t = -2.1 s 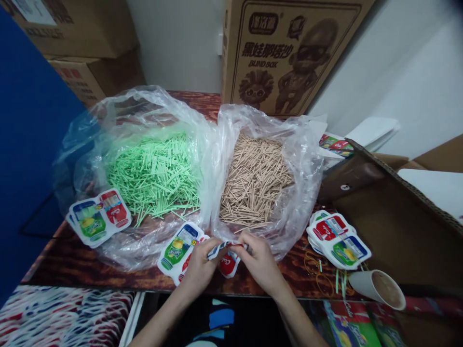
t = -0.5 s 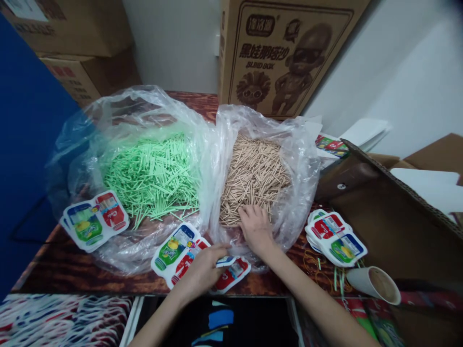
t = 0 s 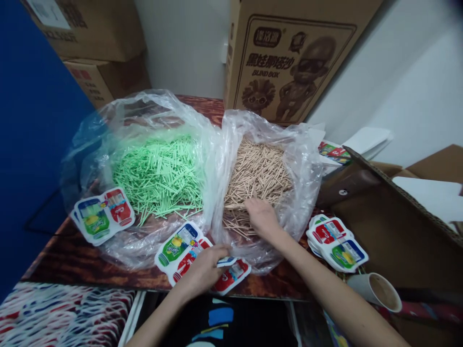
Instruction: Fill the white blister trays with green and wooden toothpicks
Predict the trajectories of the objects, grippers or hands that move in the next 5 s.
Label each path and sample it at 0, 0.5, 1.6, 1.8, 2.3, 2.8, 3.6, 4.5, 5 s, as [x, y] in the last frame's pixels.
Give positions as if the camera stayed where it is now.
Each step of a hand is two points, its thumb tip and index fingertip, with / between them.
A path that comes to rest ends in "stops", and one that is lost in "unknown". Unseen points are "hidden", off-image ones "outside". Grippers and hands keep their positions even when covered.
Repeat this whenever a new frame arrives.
white cola and lemon-soda printed pack: [229, 269] [218, 247] [207, 222] [211, 231] [203, 235] [221, 219] [209, 216] [198, 236] [197, 236]
bunch of wooden toothpicks: [240, 205] [270, 202] [251, 214] [244, 214] [251, 211] [256, 199] [250, 217] [241, 240] [241, 239]
left hand: [229, 265]/[236, 270] [223, 242]/[223, 241] [215, 221]/[217, 216] [216, 227]/[218, 220] [209, 231]/[208, 229] [228, 214]/[227, 209] [219, 212]/[218, 207] [205, 231]/[202, 229] [205, 232]/[201, 230]
right hand: [249, 208]/[245, 211] [264, 197]/[268, 202] [246, 219]/[248, 225] [245, 221]/[241, 222] [251, 219]/[246, 220] [253, 207]/[255, 212] [241, 222]/[240, 224] [233, 236]/[227, 240] [233, 236]/[227, 239]

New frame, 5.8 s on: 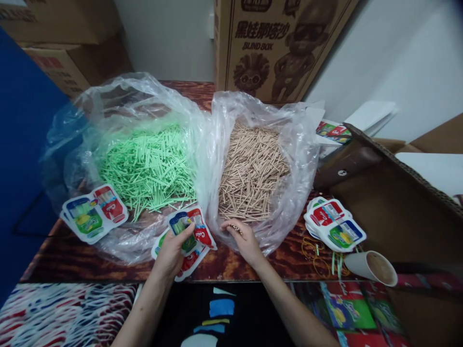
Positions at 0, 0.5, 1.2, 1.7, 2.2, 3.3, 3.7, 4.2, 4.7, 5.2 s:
white cola and lemon-soda printed pack: [192, 228] [192, 228] [193, 228] [200, 234] [202, 237] [220, 241] [219, 239] [215, 239] [216, 241] [202, 231]
bunch of wooden toothpicks: [236, 228] [235, 228] [237, 226] [237, 223] [238, 224] [240, 205] [237, 212] [234, 214] [231, 216] [211, 220]
left hand: [197, 224]/[193, 223] [197, 224]/[193, 226] [197, 226]/[195, 224] [205, 232]/[203, 234] [205, 234]/[204, 236] [225, 238]/[224, 240] [221, 237]/[220, 237] [216, 236]/[214, 239] [217, 237]/[216, 240] [203, 230]/[206, 230]
right hand: [226, 226]/[222, 229] [226, 226]/[221, 229] [226, 225]/[222, 228] [227, 223]/[222, 227] [229, 223]/[223, 227] [241, 192]/[237, 197] [232, 208]/[232, 214] [230, 212]/[229, 219] [229, 210]/[226, 215] [218, 220]/[212, 224]

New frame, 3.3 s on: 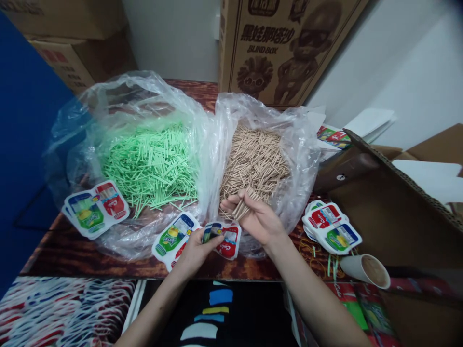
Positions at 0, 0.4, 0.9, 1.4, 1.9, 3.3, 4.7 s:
white cola and lemon-soda printed pack: [221, 239] [220, 238] [217, 237] [219, 239] [206, 228] [92, 208] [94, 211]
bunch of wooden toothpicks: [242, 205] [239, 211] [237, 213] [233, 216] [214, 218] hidden hidden
left hand: [226, 237]/[224, 239] [222, 236]/[221, 236] [217, 234]/[215, 238] [218, 236]/[217, 239] [205, 229]/[208, 229] [105, 219]/[89, 209] [132, 219]/[133, 211]
right hand: [244, 192]/[240, 198] [235, 207]/[234, 213] [233, 212]/[232, 218] [231, 210]/[228, 214] [221, 218]/[215, 223] [158, 164]/[163, 164] [173, 164]/[176, 164]

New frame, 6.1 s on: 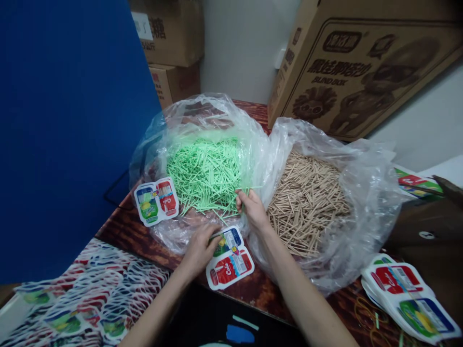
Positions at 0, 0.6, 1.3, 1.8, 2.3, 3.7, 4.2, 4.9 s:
white cola and lemon-soda printed pack: [228, 257] [228, 257] [228, 257] [228, 257] [228, 257] [244, 242] [242, 242] [255, 249]
bunch of green toothpicks: [245, 192] [237, 211] [222, 212] [222, 239] [230, 217] [247, 227] [247, 228] [270, 217]
left hand: [220, 235]/[224, 229] [219, 226]/[224, 221] [220, 241]/[224, 241] [221, 215]/[225, 215] [224, 246]/[229, 237] [224, 235]/[226, 237] [217, 234]/[221, 227] [224, 236]/[222, 240]
right hand: [237, 192]/[238, 193] [232, 209]/[231, 210] [223, 217]/[220, 217] [214, 238]/[215, 240] [226, 217]/[226, 216] [240, 226]/[232, 228] [240, 227]/[233, 229] [271, 210]/[266, 212]

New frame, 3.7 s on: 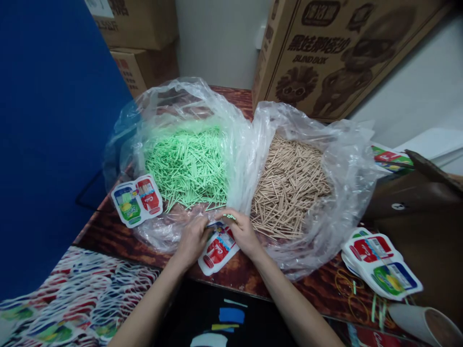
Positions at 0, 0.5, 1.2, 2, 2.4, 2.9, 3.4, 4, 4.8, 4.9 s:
white cola and lemon-soda printed pack: [221, 234] [217, 235] [224, 240] [237, 250] [231, 261] [255, 260] [259, 259] [233, 247] [242, 254] [244, 260]
bunch of green toothpicks: [230, 217] [230, 218] [250, 205] [233, 218] hidden hidden hidden hidden hidden hidden
left hand: [210, 227]/[212, 229] [203, 227]/[207, 220] [208, 229]/[207, 233] [223, 227]/[228, 226] [227, 264]/[231, 234] [243, 257]/[240, 251] [248, 250]/[245, 251] [228, 242]/[226, 240] [232, 245]/[228, 244] [237, 248]/[235, 248]
right hand: [223, 217]/[216, 220] [223, 218]/[216, 221] [250, 198]/[247, 201] [243, 224]/[237, 206] [240, 249]/[229, 234] [250, 244]/[256, 260] [256, 240]/[262, 257] [292, 216]/[287, 217] [279, 217]/[274, 218] [283, 213]/[279, 215]

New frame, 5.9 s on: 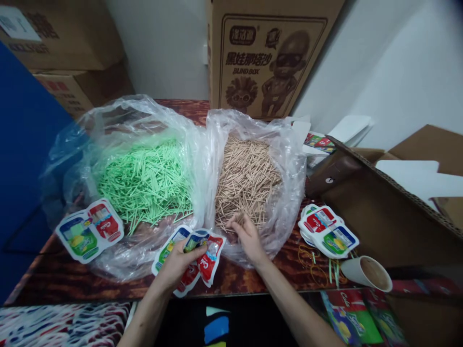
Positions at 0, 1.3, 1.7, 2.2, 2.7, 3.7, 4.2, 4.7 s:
white cola and lemon-soda printed pack: [205, 253] [197, 252] [198, 248] [200, 248] [201, 248] [211, 242] [211, 245] [206, 241]
bunch of wooden toothpicks: [238, 220] [235, 233] [235, 234] [235, 235] [236, 233] [224, 207] [227, 212] [219, 222]
left hand: [207, 247]/[205, 248] [199, 247]/[196, 250] [200, 244]/[197, 247] [203, 245]/[201, 246] [203, 244]/[201, 245] [211, 239]/[209, 241] [213, 242]/[211, 241] [207, 237]/[207, 233]
right hand: [232, 221]/[232, 222] [227, 234]/[221, 234] [229, 234]/[221, 233] [229, 234]/[221, 234] [229, 233]/[221, 233] [226, 197]/[225, 198] [228, 202]/[228, 203] [214, 228]/[210, 222]

